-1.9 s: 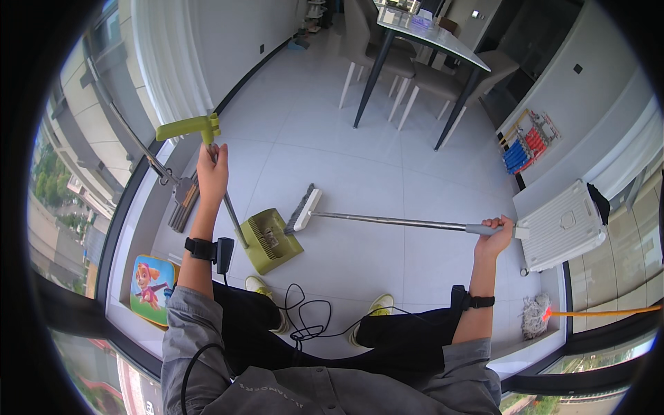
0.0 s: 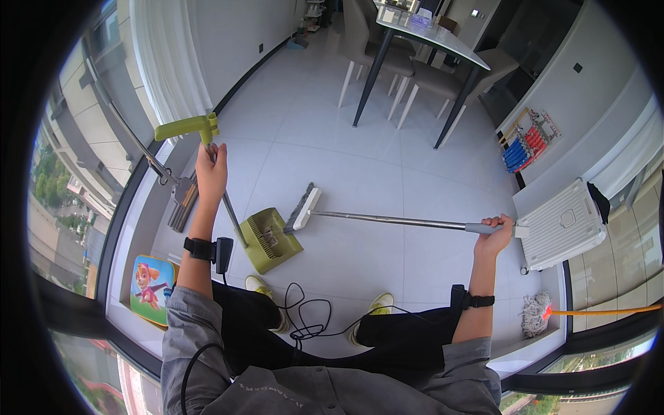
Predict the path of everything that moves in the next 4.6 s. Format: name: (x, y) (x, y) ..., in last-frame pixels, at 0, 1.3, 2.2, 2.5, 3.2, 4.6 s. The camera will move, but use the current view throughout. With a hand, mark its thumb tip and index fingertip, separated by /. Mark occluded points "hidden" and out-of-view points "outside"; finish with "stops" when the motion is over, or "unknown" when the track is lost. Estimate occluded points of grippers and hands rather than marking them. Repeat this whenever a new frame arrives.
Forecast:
green long-handled dustpan: (268, 240) (254, 243) (257, 243) (264, 242) (270, 242) (282, 242)
gray and white broom with metal pole: hidden (390, 216) (396, 205) (394, 198) (422, 192) (406, 186)

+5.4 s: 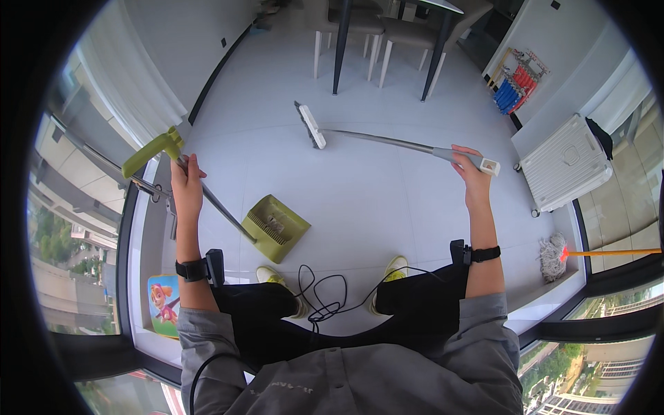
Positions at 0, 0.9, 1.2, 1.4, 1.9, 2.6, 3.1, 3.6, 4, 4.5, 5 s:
green long-handled dustpan: (274, 228) (272, 230) (276, 230) (278, 229) (277, 228) (271, 228) (268, 227) (267, 224) (269, 221) (267, 223) (254, 218)
gray and white broom with metal pole: (394, 141) (370, 137) (374, 138) (374, 139) (367, 146) (359, 151) (345, 152) (277, 168) (300, 163) (364, 144) (257, 141)
left hand: (192, 156)/(192, 160) (182, 146)/(185, 149) (174, 151)/(181, 149) (176, 150)/(188, 155) (174, 149)/(179, 143) (174, 145)/(175, 140) (178, 140)/(176, 136) (176, 144)/(177, 144) (172, 147)/(175, 148) stops
right hand: (457, 155)/(457, 149) (424, 150)/(426, 143) (425, 152)/(426, 146) (425, 155)/(426, 148) (418, 168)/(419, 159) (408, 174)/(408, 163) (394, 179)/(398, 176) (309, 193)/(313, 191) (343, 181)/(346, 178) (438, 149)/(446, 143) (279, 152)/(286, 151)

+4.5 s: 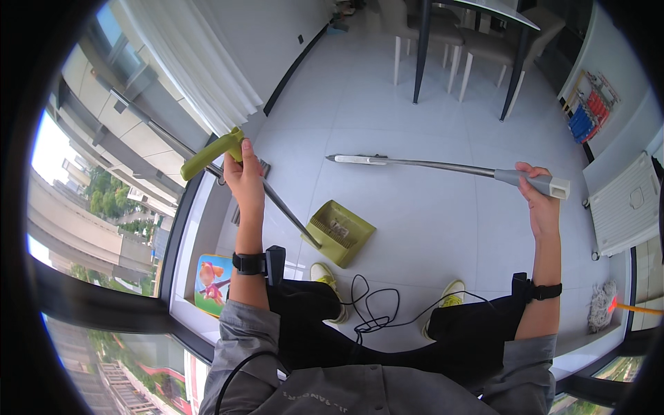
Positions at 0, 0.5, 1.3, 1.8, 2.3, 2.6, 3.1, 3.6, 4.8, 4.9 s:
green long-handled dustpan: (337, 232) (325, 226) (318, 230) (323, 235) (323, 237) (328, 238) (335, 243) (334, 246) (307, 265) (315, 268)
gray and white broom with metal pole: (448, 166) (337, 147) (436, 178) (413, 157) (372, 189) (365, 200) (454, 179) (525, 182) (488, 237) (489, 231)
left hand: (247, 140)/(253, 142) (242, 141)/(249, 141) (236, 149)/(243, 148) (245, 146)/(251, 145) (244, 145)/(250, 147) (240, 147)/(249, 147) (247, 144)/(253, 146) (247, 146)/(253, 147) (275, 137)/(284, 138) (279, 137)/(290, 137)
right hand: (520, 183)/(529, 178) (360, 161)/(366, 162) (518, 209)/(528, 206) (474, 184)/(487, 183) (431, 202)/(430, 201) (439, 204)/(439, 196) (557, 187)/(560, 177) (608, 190)/(613, 197) (586, 180)/(586, 194) (567, 197)/(567, 205)

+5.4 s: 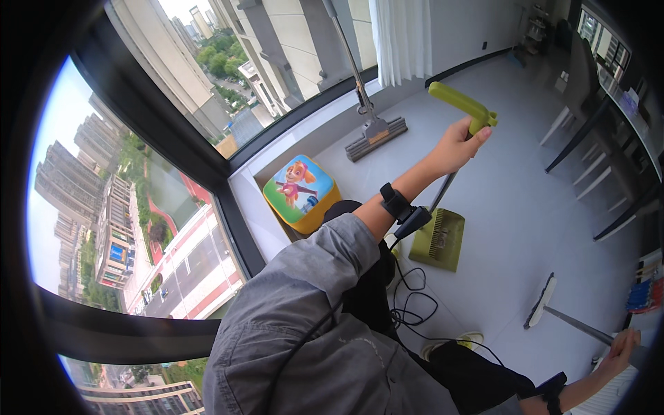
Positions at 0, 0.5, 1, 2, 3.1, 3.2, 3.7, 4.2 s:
green long-handled dustpan: (438, 239) (446, 241) (470, 246) (473, 249) (473, 247) (472, 249) (473, 251) (478, 252)
gray and white broom with metal pole: (577, 324) (573, 326) (566, 297) (586, 318) (587, 311) (587, 310) (586, 308) (573, 305)
left hand: (493, 131)/(488, 139) (491, 131)/(485, 140) (481, 126)/(477, 139) (479, 124)/(474, 137) stops
right hand: (634, 328)/(625, 342) (619, 304)/(614, 316) (614, 300)/(608, 320) (598, 297)/(598, 317) (601, 298)/(593, 307) (601, 297)/(593, 309) (597, 309)/(593, 301) (567, 299)/(566, 304)

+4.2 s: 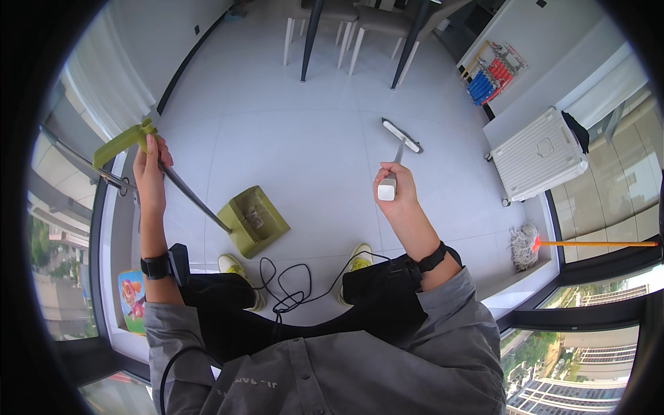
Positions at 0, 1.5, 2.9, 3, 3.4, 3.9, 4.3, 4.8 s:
green long-handled dustpan: (251, 221) (263, 187) (217, 209) (219, 206) (222, 224) (241, 229) (249, 230) (253, 232)
gray and white broom with metal pole: (397, 159) (409, 115) (353, 137) (360, 130) (317, 166) (336, 171) (358, 162) (353, 172)
left hand: (150, 138)/(164, 144) (133, 168)/(148, 169) (159, 146)/(166, 151) (159, 146)/(166, 151) (155, 147)/(161, 149) (156, 152)/(157, 152) (182, 166)/(171, 164) (182, 164)/(171, 162)
right hand: (385, 161)/(390, 164) (405, 129)/(408, 131) (342, 180)/(344, 184) (340, 172)/(344, 176) (299, 225)/(304, 229) (332, 185)/(340, 191) (345, 175)/(350, 182) (343, 182)/(336, 177)

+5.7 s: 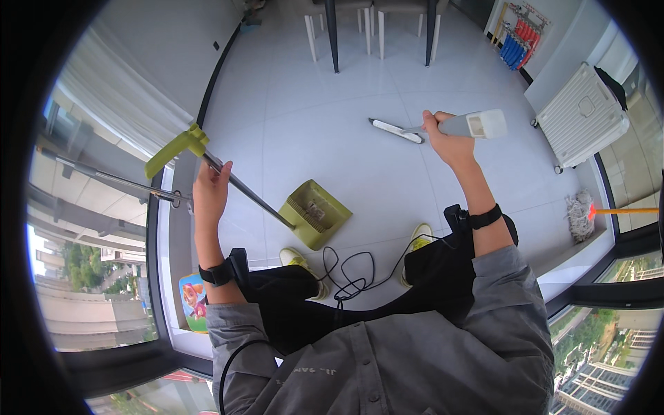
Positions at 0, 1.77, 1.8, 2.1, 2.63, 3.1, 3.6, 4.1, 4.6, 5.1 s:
gray and white broom with metal pole: (423, 129) (444, 113) (446, 113) (442, 121) (450, 131) stops
right hand: (435, 116)/(438, 131) (434, 112)/(433, 114) (434, 114)/(433, 113) (428, 117)/(427, 119) (438, 118)/(437, 99) (435, 118)/(438, 104) (430, 116)/(434, 116) (428, 122)/(433, 112) (435, 123)/(435, 110) (443, 121)/(441, 100)

